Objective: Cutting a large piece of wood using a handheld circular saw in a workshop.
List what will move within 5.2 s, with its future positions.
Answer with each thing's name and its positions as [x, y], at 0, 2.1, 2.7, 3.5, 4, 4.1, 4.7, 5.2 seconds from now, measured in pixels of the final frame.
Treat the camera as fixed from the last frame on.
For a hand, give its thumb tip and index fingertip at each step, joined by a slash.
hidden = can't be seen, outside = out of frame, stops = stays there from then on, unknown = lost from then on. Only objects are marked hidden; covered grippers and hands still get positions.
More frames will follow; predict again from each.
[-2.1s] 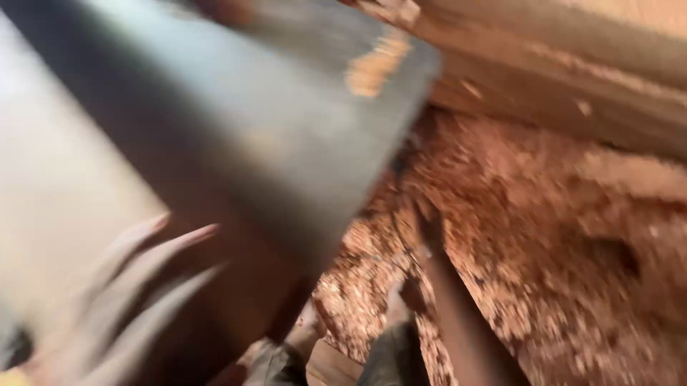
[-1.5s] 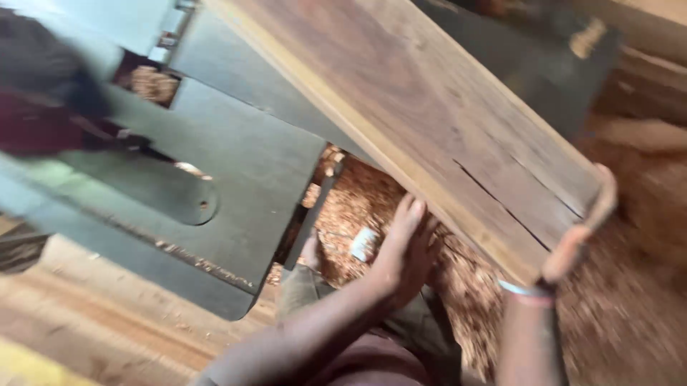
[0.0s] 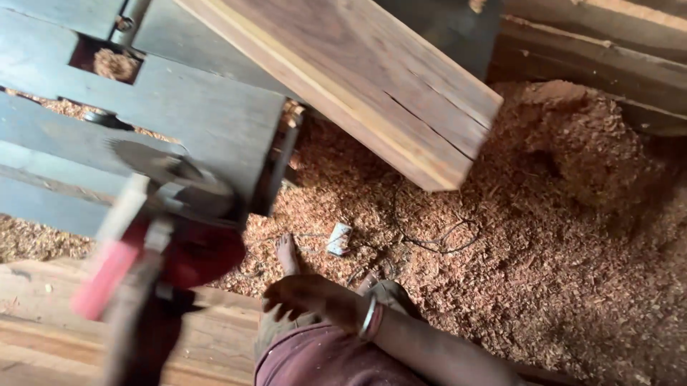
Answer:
red and grey circular saw: [163, 225] [501, 190] [507, 168] [529, 145] [546, 108] [551, 96] [565, 42] outside
large thick wooden plank: [338, 64] hidden [280, 27] [271, 32] [268, 35] [268, 36] [264, 28] [278, 21]
right hand: [283, 290]/[265, 298] [524, 218]/[533, 204] [540, 186]/[547, 177] [566, 158]/[573, 148] [584, 112]/[587, 103] [589, 100]/[591, 91] [608, 37]/[608, 39] outside

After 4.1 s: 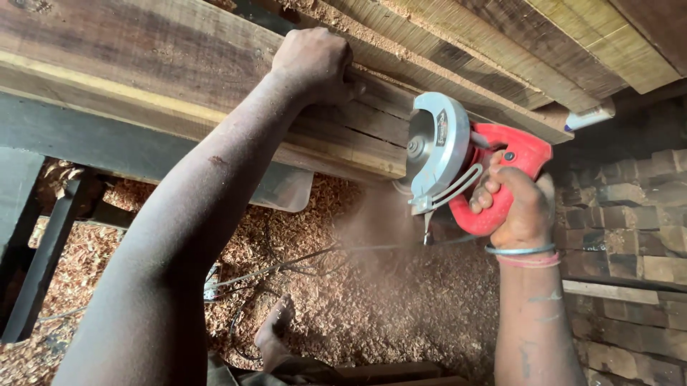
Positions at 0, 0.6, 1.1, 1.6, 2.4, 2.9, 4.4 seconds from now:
red and grey circular saw: [469, 161] [474, 123] [477, 83] [470, 66] [468, 134] [422, 346] [470, 244]
large thick wooden plank: [188, 80] [184, 71] [206, 68] [185, 55] [184, 67] [201, 70] [185, 118]
left hand: [359, 91]/[335, 73] [361, 88]/[333, 68] [360, 84]/[329, 67] [335, 145]/[352, 36] [322, 153]/[351, 46] [337, 157]/[353, 68] [348, 181]/[344, 83]
right hand: [499, 169]/[498, 162] [504, 127]/[503, 128] [505, 75]/[500, 68] [497, 55]/[492, 47] [491, 131]/[487, 119] [459, 361]/[448, 336] [516, 262]/[506, 235]

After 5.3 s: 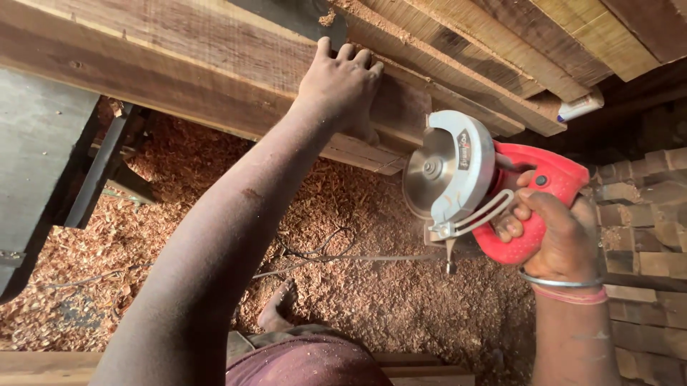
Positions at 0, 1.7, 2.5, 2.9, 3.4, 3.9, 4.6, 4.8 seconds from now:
red and grey circular saw: [483, 184] [487, 100] [501, 41] [496, 68] [414, 308] [447, 268] [440, 198] [442, 178]
large thick wooden plank: [199, 66] [211, 72] [225, 24] [232, 2] [214, 42] [204, 51] [194, 51] [181, 41]
left hand: [372, 150]/[371, 61] [284, 138]/[297, 26] unknown
right hand: [529, 193]/[525, 180] [522, 97]/[513, 89] [530, 27]/[525, 21] [516, 61]/[513, 49] [449, 314]/[440, 300] [473, 286]/[472, 268] [470, 209]/[470, 191] [470, 190]/[472, 180]

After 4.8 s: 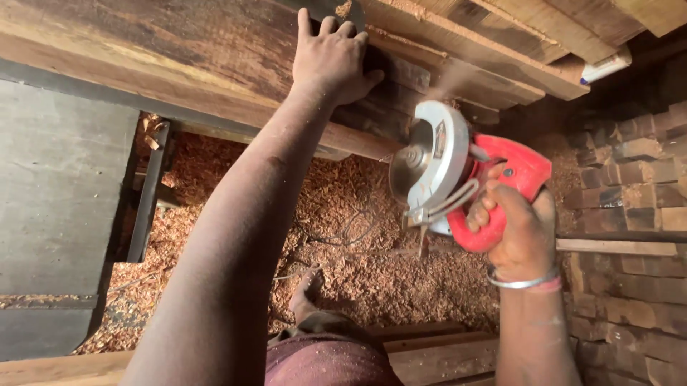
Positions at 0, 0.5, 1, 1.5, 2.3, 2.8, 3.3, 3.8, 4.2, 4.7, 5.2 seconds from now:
red and grey circular saw: [464, 177] [466, 128] [471, 95] [476, 49] [468, 49] [471, 110] [438, 279] [405, 309] [440, 271] [464, 211] [427, 192]
large thick wooden plank: [193, 62] [175, 53] [178, 51] [195, 49] [216, 52] [226, 48] [227, 73] [284, 107] [253, 100] [219, 82] [148, 78]
left hand: [378, 77]/[357, 36] [376, 76]/[358, 33] [376, 77]/[361, 29] [375, 75]/[361, 30] [371, 66]/[354, 33] [374, 65]/[354, 32] [354, 74]/[337, 36] [370, 128]/[367, 76] [347, 63]/[331, 70] [340, 64]/[310, 61] [335, 65]/[311, 56]
right hand: [493, 187]/[494, 176] [497, 128]/[498, 124] [502, 93]/[503, 89] [504, 36]/[499, 30] [497, 29]/[496, 23] [500, 100]/[494, 91] [468, 278]/[467, 287] [427, 308]/[423, 313] [458, 272]/[455, 272] [485, 231]/[486, 205] [454, 208]/[456, 196]

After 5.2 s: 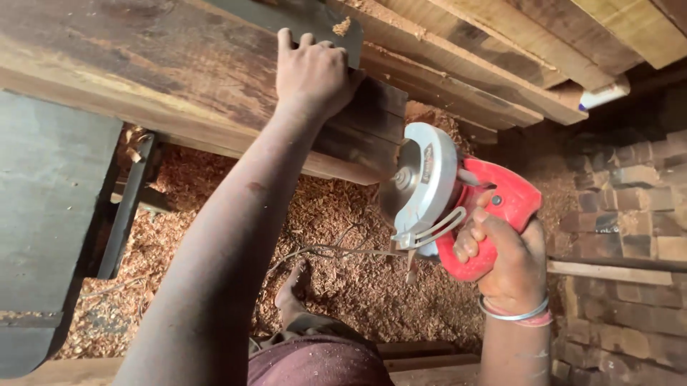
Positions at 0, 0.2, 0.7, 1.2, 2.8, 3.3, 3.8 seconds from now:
red and grey circular saw: [453, 198] [455, 190] [460, 156] [462, 121] [560, 293] [433, 271] [442, 274]
large thick wooden plank: [182, 77] [174, 77] [173, 75] [182, 74] [274, 63] [168, 13] outside
left hand: [360, 72]/[336, 63] [360, 71]/[339, 66] [361, 72]/[338, 68] [360, 70]/[340, 65] [376, 197]/[360, 145] [290, 81]/outside [231, 75]/outside
right hand: [482, 216]/[483, 204] [485, 207]/[485, 193] [488, 167]/[488, 153] [496, 117]/[492, 110] [548, 158]/[480, 167] [464, 278]/[454, 274] [505, 276]/[486, 266]

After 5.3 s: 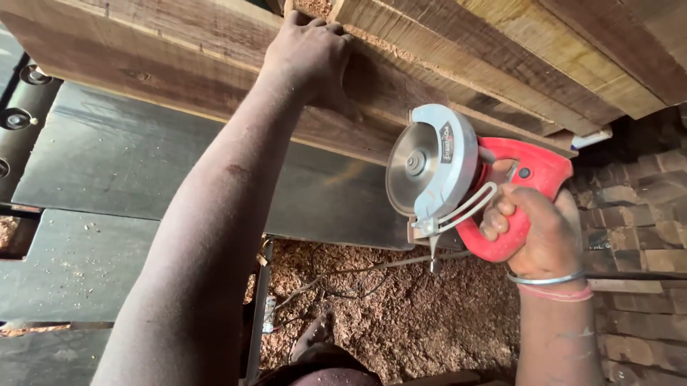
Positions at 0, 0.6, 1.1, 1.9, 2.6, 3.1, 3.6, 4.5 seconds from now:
red and grey circular saw: [472, 182] [468, 168] [466, 156] [471, 129] [474, 106] [469, 57] [467, 54] [466, 139]
large thick wooden plank: [220, 70] [210, 62] [207, 61] [210, 62] [209, 60] [216, 66] [221, 73] [216, 79]
left hand: [351, 126]/[340, 42] [349, 125]/[332, 48] [346, 124]/[330, 56] [346, 121]/[338, 43] [346, 121]/[336, 46] [351, 121]/[340, 50] [354, 123]/[340, 34] [354, 122]/[340, 24]
right hand: [512, 187]/[502, 166] [509, 171]/[502, 156] [509, 157]/[506, 148] [510, 125]/[507, 118] [509, 95]/[507, 90] [502, 39]/[496, 36] [494, 31]/[489, 28] [500, 137]/[492, 121]

